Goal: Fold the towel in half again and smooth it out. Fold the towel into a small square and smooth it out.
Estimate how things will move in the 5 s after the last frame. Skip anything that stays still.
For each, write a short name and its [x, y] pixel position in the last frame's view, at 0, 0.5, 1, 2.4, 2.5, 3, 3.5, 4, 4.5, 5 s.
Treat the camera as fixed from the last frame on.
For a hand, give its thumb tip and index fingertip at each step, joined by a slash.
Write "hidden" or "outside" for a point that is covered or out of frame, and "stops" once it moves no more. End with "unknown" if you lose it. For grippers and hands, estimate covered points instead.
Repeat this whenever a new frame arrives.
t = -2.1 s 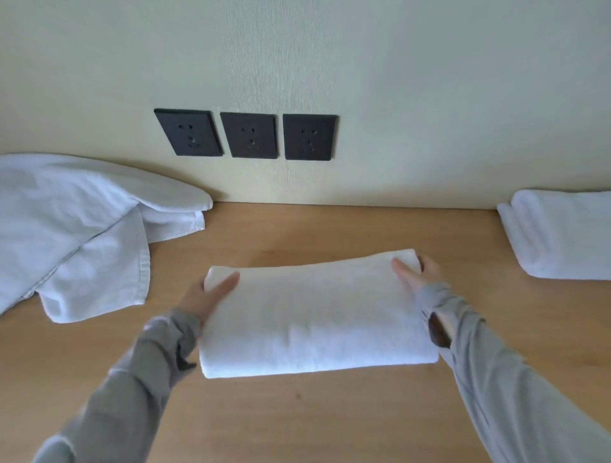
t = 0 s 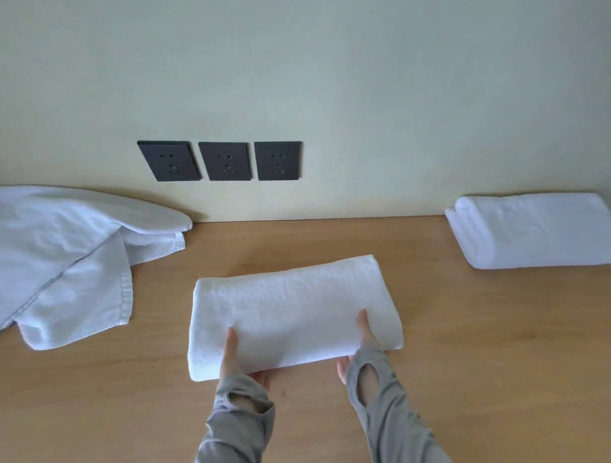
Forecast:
folded white towel: [294, 317] hidden hidden [583, 207] [609, 200] [610, 207] [610, 207] [610, 207] [610, 207] hidden

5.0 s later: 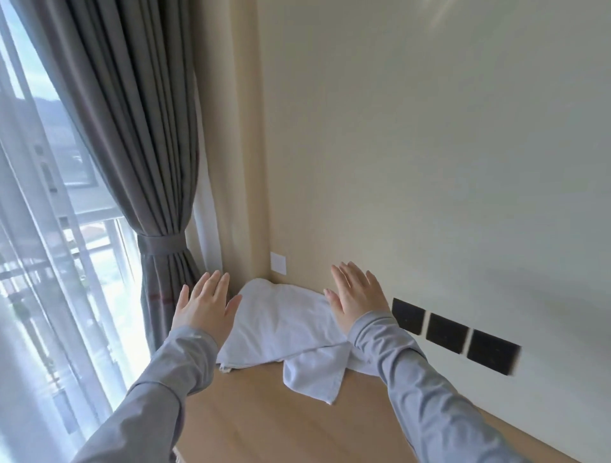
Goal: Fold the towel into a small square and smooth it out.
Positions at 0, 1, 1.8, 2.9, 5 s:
large white towel with hemmed edges: [286, 329] [286, 329] [294, 340] [299, 321] outside
left hand: [237, 290]/[224, 267] [244, 299]/[240, 291] [285, 284]/[276, 289] [279, 261]/[262, 268] [398, 417]/[386, 435]
right hand: [328, 286]/[333, 262] [308, 320]/[321, 313] [308, 339]/[312, 355] [336, 315]/[346, 319] outside

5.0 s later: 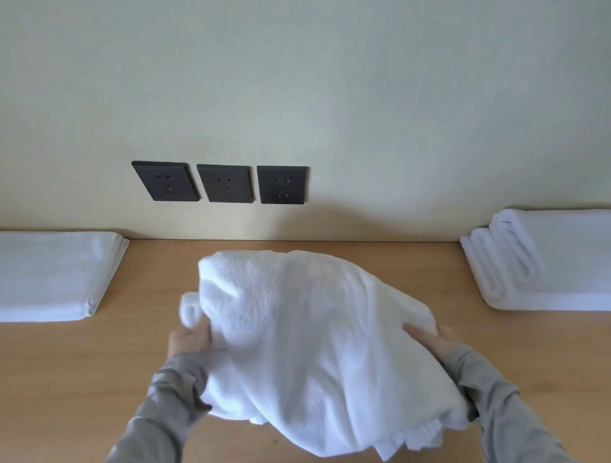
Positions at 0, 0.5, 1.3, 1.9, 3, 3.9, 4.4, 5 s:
large white towel with hemmed edges: [320, 348] [300, 362] [303, 378] [323, 380] [246, 393] [270, 386] [261, 395] [258, 407]
left hand: [205, 315]/[201, 338] [162, 344]/[113, 345] [155, 388]/[108, 385] outside outside outside outside [62, 446]/[66, 462]
right hand: [399, 322]/[420, 329] [456, 346]/[477, 351] [489, 380]/[511, 361] outside/[141, 429] outside [77, 459]/[84, 451] [79, 448]/[76, 450] outside/[58, 460]

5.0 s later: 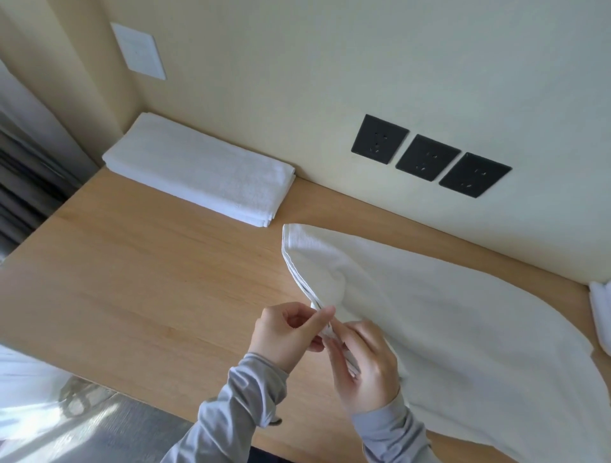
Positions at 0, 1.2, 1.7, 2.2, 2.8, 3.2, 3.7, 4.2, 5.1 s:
large white towel with hemmed edges: [458, 344] [373, 326] [401, 330] [416, 343] [399, 338] [397, 335] [408, 320] outside hidden
left hand: [335, 310]/[325, 322] [297, 357]/[289, 358] [269, 370]/[267, 370] [295, 398]/[295, 396] [267, 377]/[267, 373] [264, 374]/[271, 370] [226, 326]/[229, 316] unknown
right hand: [335, 333]/[328, 318] [303, 227]/[290, 225] [330, 209]/[325, 205] [355, 212]/[349, 208] [358, 231]/[350, 230] [364, 230]/[353, 226] [408, 163]/[407, 160] outside unknown

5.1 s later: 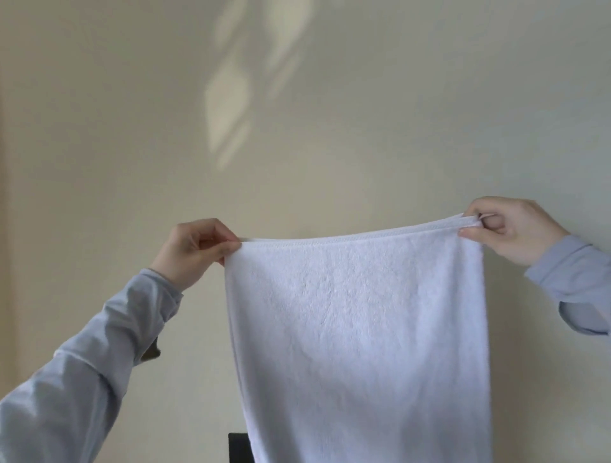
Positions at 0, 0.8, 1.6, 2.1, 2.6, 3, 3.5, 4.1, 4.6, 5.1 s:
large white towel with hemmed edges: [363, 363] [346, 345] [344, 353] [486, 346] outside outside outside outside outside outside
left hand: [235, 246]/[238, 247] [226, 215]/[229, 215] [238, 218]/[242, 216] [396, 230]/[399, 230] outside/[344, 459] outside outside outside outside outside
right hand: [457, 236]/[469, 235] [458, 224]/[454, 195] [457, 240]/[459, 233] [605, 204]/[604, 202] [448, 293]/[438, 291] [297, 454]/[289, 456] outside outside outside outside

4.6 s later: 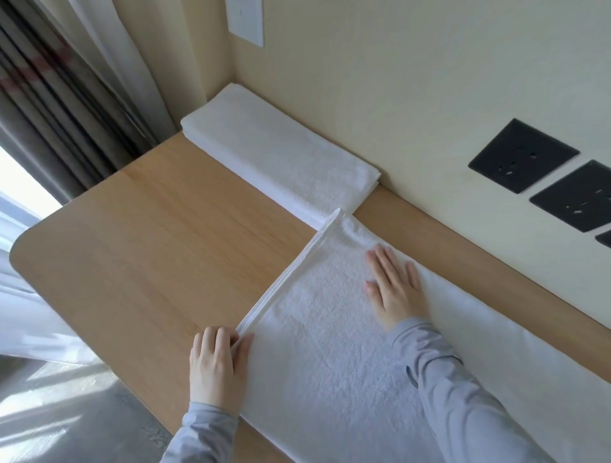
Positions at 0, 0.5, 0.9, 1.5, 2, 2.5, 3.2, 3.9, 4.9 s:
large white towel with hemmed edges: [401, 382] [418, 387] [437, 346] [435, 342] [433, 345] [435, 346] [437, 353] [458, 446] [458, 446]
left hand: [245, 328]/[234, 345] [275, 351]/[261, 368] [269, 376]/[251, 386] [265, 372]/[252, 373] [271, 355]/[257, 371] [264, 380]/[246, 389] [298, 363]/[275, 340] [323, 357]/[309, 321] [328, 351]/[305, 315]
right hand: [370, 280]/[370, 253] [398, 301]/[396, 275] [317, 311]/[305, 301] [303, 309]/[299, 317] [305, 304]/[302, 313] [288, 307]/[305, 306] [301, 297]/[298, 293] [319, 291]/[314, 272] [495, 323]/[509, 305]

